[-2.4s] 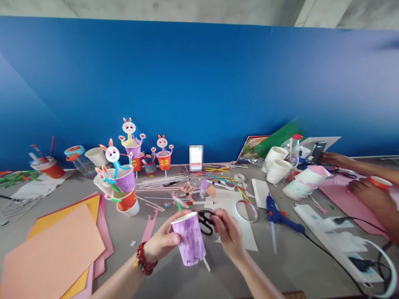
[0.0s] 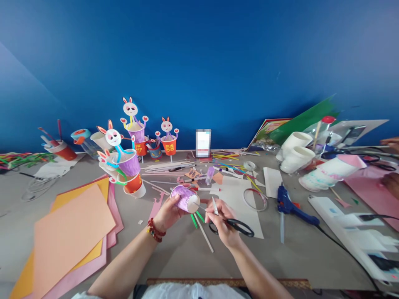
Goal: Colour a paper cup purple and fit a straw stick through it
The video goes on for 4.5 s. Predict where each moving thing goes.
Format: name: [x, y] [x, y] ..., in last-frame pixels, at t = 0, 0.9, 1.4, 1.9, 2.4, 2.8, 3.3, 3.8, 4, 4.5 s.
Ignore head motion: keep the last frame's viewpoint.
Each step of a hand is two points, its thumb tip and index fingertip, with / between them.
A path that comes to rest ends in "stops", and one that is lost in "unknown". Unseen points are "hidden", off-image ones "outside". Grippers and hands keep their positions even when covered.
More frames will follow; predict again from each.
black-handled scissors: [226, 221] [225, 219] [225, 218] [226, 218] [221, 213] [225, 218] [220, 210] [225, 214] [226, 212] [223, 216]
left hand: [180, 194]/[188, 183] [181, 195]/[188, 185] [182, 195]/[188, 185] [184, 198]/[189, 187] [186, 202]/[183, 187] [185, 197]/[188, 187] [187, 202]/[183, 187] [184, 194]/[189, 188] stops
right hand: [210, 211]/[209, 216] [211, 212]/[210, 217] [211, 212]/[210, 218] [212, 213]/[212, 219] [212, 206]/[211, 208] [210, 213]/[211, 219] [211, 204]/[211, 205] [211, 208]/[209, 210] [209, 208]/[206, 208] [205, 208]/[201, 210]

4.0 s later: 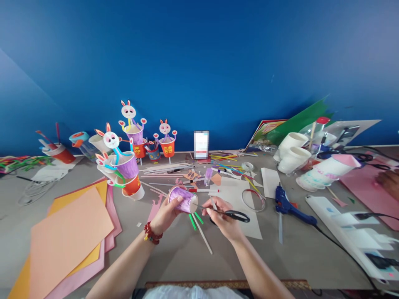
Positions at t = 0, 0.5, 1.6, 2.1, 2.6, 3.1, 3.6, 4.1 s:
purple-coloured paper cup: [184, 200] [183, 198] [185, 198] [185, 202] [182, 205] [180, 207] [182, 210] [182, 221]
black-handled scissors: [224, 213] [221, 217] [221, 210] [227, 212] [227, 222] [226, 226] [225, 228] [222, 239]
left hand: [182, 196]/[186, 189] [181, 195]/[185, 188] [186, 209]/[182, 185] [183, 211]/[184, 188] [176, 204]/[182, 188] [169, 209]/[177, 186] [175, 229]/[180, 193] [183, 235]/[194, 207]
right hand: [208, 209]/[204, 209] [203, 209]/[200, 212] [205, 202]/[204, 206] [209, 205]/[205, 210] [206, 211]/[199, 215] [203, 217]/[198, 225] [201, 218]/[198, 227] [198, 227]/[192, 234]

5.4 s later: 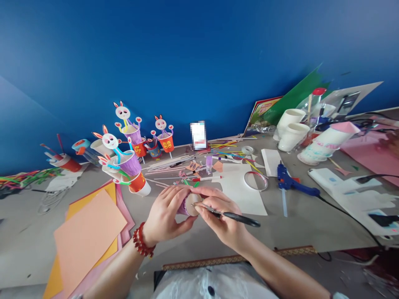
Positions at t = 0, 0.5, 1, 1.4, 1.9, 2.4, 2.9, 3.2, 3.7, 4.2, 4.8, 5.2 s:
purple-coloured paper cup: [188, 205] [190, 203] [190, 203] [190, 202] [190, 202] [191, 200] [188, 201] [187, 200] [188, 207] [190, 214] [192, 219] [193, 222]
black-handled scissors: [228, 215] [227, 211] [226, 210] [225, 208] [224, 206] [222, 204] [219, 203] [229, 200] [228, 203] [223, 204] [222, 207] [224, 212]
left hand: [193, 215]/[194, 191] [195, 210]/[190, 192] [198, 214]/[193, 187] [197, 210]/[193, 189] [198, 209]/[190, 193] [192, 207]/[193, 189] [193, 209]/[189, 190] [194, 211]/[188, 188] [192, 218]/[192, 192] [193, 229]/[200, 202] [194, 234]/[202, 209] [194, 237]/[203, 213]
right hand: [201, 207]/[196, 212] [201, 204]/[197, 208] [201, 204]/[196, 210] [201, 202]/[197, 206] [201, 202]/[196, 207] [200, 199]/[196, 205] [199, 198]/[199, 207] [205, 197]/[202, 204] [205, 202]/[201, 206] [200, 210]/[198, 215] [200, 216]/[199, 221] [203, 224]/[200, 228]

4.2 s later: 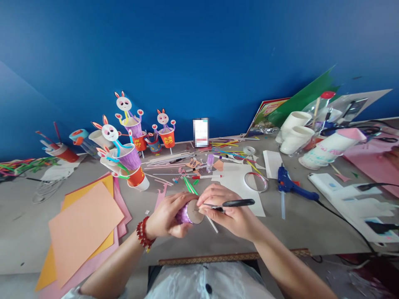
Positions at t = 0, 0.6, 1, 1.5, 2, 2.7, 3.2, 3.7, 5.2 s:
purple-coloured paper cup: [190, 213] [192, 217] [193, 221] [195, 218] [195, 219] [190, 205] [192, 199] [199, 204] [196, 207]
black-handled scissors: [226, 205] [225, 208] [227, 213] [230, 209] [234, 205] [249, 203] [231, 203] [223, 195] [237, 209]
left hand: [193, 228]/[200, 200] [194, 233]/[203, 208] [194, 235]/[203, 212] [194, 235]/[205, 205] [196, 238]/[206, 205] [193, 226]/[196, 194] [191, 216]/[196, 197] [192, 220]/[209, 219] [198, 221]/[191, 189]
right hand: [202, 210]/[199, 214] [202, 216]/[200, 220] [204, 224]/[201, 227] [206, 214]/[203, 219] [212, 210]/[211, 218] [221, 200]/[214, 197] [213, 191]/[205, 185] [206, 185]/[200, 180] [214, 199]/[208, 189]

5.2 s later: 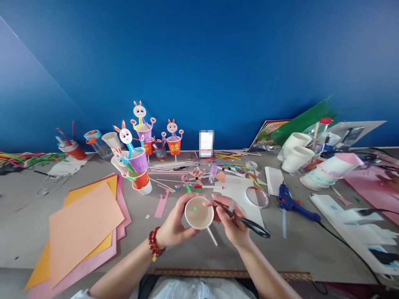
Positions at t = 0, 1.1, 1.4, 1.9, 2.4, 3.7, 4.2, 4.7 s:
purple-coloured paper cup: [199, 213] [197, 204] [194, 204] [194, 209] [192, 204] [193, 202] [191, 211] [187, 213]
black-handled scissors: [239, 219] [233, 215] [245, 226] [247, 251] [240, 239] [238, 231] [233, 225] [228, 230]
left hand: [200, 229]/[196, 196] [195, 213]/[193, 192] [194, 209]/[191, 193] [197, 231]/[187, 194] [192, 218]/[187, 192] [193, 207]/[194, 208] [193, 206]/[196, 206] [191, 209]/[195, 208]
right hand: [217, 207]/[212, 197] [213, 201]/[208, 195] [216, 209]/[213, 203] [214, 228]/[208, 230] [211, 220]/[206, 221] [210, 212]/[205, 212] [208, 212]/[204, 214] [206, 216]/[200, 220]

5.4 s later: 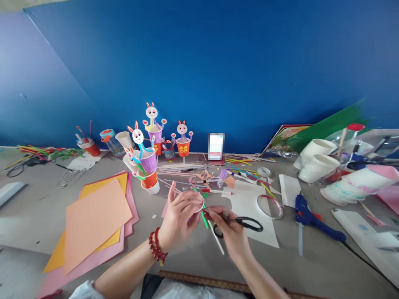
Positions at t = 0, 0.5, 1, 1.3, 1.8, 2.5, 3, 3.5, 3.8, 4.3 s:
purple-coloured paper cup: [193, 204] [193, 203] [193, 203] [197, 210] [197, 199] [199, 218] [197, 199] [206, 197] [202, 190] [204, 191]
black-handled scissors: [233, 222] [231, 218] [239, 217] [244, 225] [240, 220] [234, 238] [229, 212] [235, 236] [233, 219] [231, 233]
left hand: [196, 211]/[204, 213] [198, 209]/[203, 212] [198, 204]/[198, 205] [200, 206]/[200, 208] [202, 208]/[204, 211] [203, 209]/[199, 215] [200, 211]/[205, 214] [200, 211]/[204, 212] [197, 208]/[204, 212] [199, 207]/[200, 209]
right hand: [211, 212]/[207, 213] [210, 209]/[207, 211] [215, 207]/[210, 205] [216, 212]/[212, 212] [215, 208]/[212, 211] [210, 213]/[204, 216] [211, 204]/[211, 212] [211, 215]/[209, 217] [212, 207]/[211, 214] [209, 212]/[205, 212]

